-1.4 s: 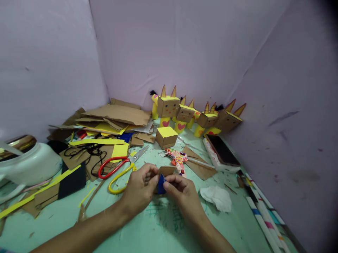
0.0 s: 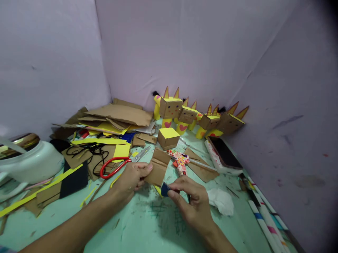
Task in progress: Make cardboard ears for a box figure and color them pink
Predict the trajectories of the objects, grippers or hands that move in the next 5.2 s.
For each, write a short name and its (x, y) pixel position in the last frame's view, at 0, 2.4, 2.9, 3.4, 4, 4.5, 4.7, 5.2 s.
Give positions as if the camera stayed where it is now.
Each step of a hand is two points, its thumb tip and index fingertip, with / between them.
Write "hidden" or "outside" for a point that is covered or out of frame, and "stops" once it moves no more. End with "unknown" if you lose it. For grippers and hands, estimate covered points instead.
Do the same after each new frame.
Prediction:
creased cardboard scrap: (158, 167) hidden (107, 211) (76, 232) (154, 181) (154, 178) (154, 177) (142, 149)
ribbed cardboard piece for an ear: hidden (146, 139) (146, 139) (146, 139) (146, 139) (140, 142) (136, 143) (125, 148)
flat cardboard rectangle: hidden hidden (83, 139) (107, 134) (119, 142) (112, 139) stops
left hand: (158, 164)/(151, 175) (70, 168)/(83, 158) (57, 140)/(63, 138) (86, 129)/(90, 129) (114, 132)/(114, 124) (152, 142)/(152, 137) (144, 140)/(147, 141) (113, 149)/(124, 146)

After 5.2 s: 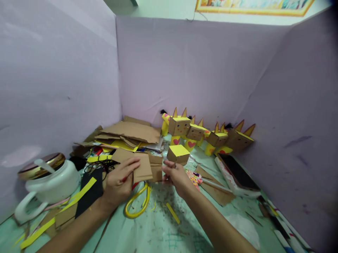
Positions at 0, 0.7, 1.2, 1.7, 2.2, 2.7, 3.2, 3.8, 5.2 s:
blue triangular template: hidden hidden (199, 204) (190, 202) (180, 202) (180, 203) (184, 207) stops
ribbed cardboard piece for an ear: (142, 167) (171, 215) (177, 200) (169, 190) (177, 198) (178, 201) (181, 205) stops
left hand: (132, 169)/(141, 165) (179, 191)/(171, 195) (175, 186)/(172, 195) (173, 187)/(169, 193) (182, 195)/(177, 205) (184, 202)/(179, 201) (186, 205)/(181, 207) (186, 209)/(181, 204) (188, 214)/(182, 206)
right hand: (161, 168)/(162, 165) (170, 215)/(174, 219) (176, 201)/(178, 208) (190, 198)/(187, 194) (182, 198)/(185, 207) (181, 200)/(189, 208) (183, 202)/(184, 207) (182, 201)/(183, 207) (186, 199)/(185, 210)

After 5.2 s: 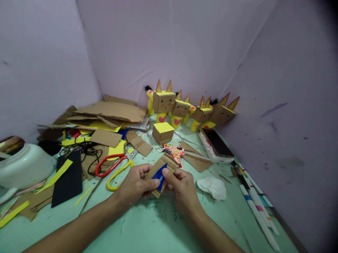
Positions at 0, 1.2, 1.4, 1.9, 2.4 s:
blue triangular template: (160, 177) (158, 176) (157, 180) (159, 184) (158, 186)
ribbed cardboard piece for an ear: (161, 176) (160, 178) (160, 182) (160, 188) (159, 189)
left hand: (163, 182)/(161, 176) (159, 178)/(156, 176) (157, 182)/(155, 180) (157, 178)/(153, 176) (156, 182)/(149, 179)
right hand: (163, 169)/(163, 179) (160, 178)/(166, 175) (160, 182)/(165, 178) (155, 180)/(163, 181) (155, 184)/(162, 182)

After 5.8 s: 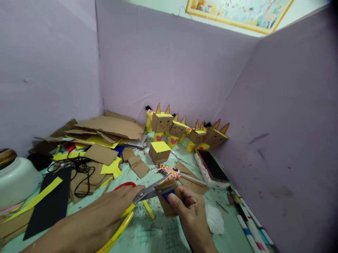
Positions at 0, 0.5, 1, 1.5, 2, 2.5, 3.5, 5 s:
blue triangular template: (168, 195) (168, 194) (168, 196) (169, 196) (168, 195) (164, 195) (146, 218) (150, 206)
ribbed cardboard piece for an ear: (169, 197) (170, 198) (169, 197) (169, 198) (169, 198) (168, 202) (151, 216) (153, 198)
scissors with red and yellow handles: (133, 201) (133, 203) (133, 202) (132, 204) (131, 205) (132, 208) (132, 196) (134, 193)
left hand: (127, 212)/(141, 190) (124, 214)/(144, 190) (125, 209)/(146, 190) (128, 206)/(145, 193) (130, 208)/(147, 198) (139, 212)/(138, 218) (143, 212)/(143, 190) (153, 205)/(145, 191)
right hand: (169, 194)/(166, 199) (170, 193)/(166, 196) (168, 195)/(165, 198) (168, 194)/(165, 197) (168, 193)/(166, 197) (165, 194)/(165, 199) (153, 214)/(147, 204) (149, 200)/(151, 204)

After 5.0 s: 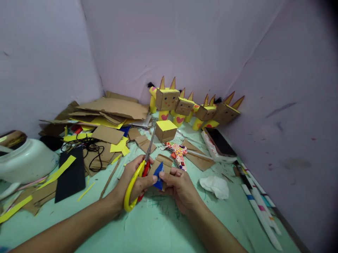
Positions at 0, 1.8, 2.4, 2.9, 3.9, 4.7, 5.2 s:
blue triangular template: (159, 177) (180, 166) (180, 167) (175, 171) (168, 176) (167, 176) (164, 179)
ribbed cardboard piece for an ear: (161, 171) (181, 161) (180, 162) (177, 164) (172, 168) (171, 169) (172, 171)
scissors with red and yellow handles: (143, 167) hidden (146, 187) (145, 186) (145, 187) (145, 189) (138, 170)
right hand: (158, 173)/(160, 176) (182, 164)/(180, 164) (181, 166)/(182, 166) (177, 170)/(175, 166) (172, 172)/(170, 172) (168, 173)/(170, 177) (164, 178)/(166, 179)

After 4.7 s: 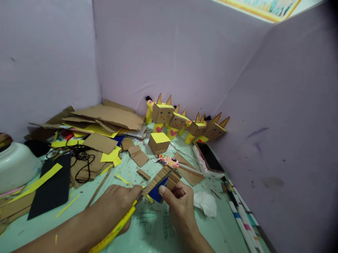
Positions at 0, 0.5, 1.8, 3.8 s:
blue triangular template: (158, 190) (155, 194) (155, 184) (175, 178)
ribbed cardboard piece for an ear: (163, 183) (164, 185) (149, 180) (166, 172)
scissors with red and yellow handles: (134, 204) (129, 183) (126, 180) hidden
left hand: (121, 211)/(136, 199) (143, 183)/(136, 194) (146, 185)/(142, 173) unknown
right hand: (160, 187)/(161, 191) (156, 192)/(157, 194) (152, 185)/(151, 181) (174, 177)/(171, 173)

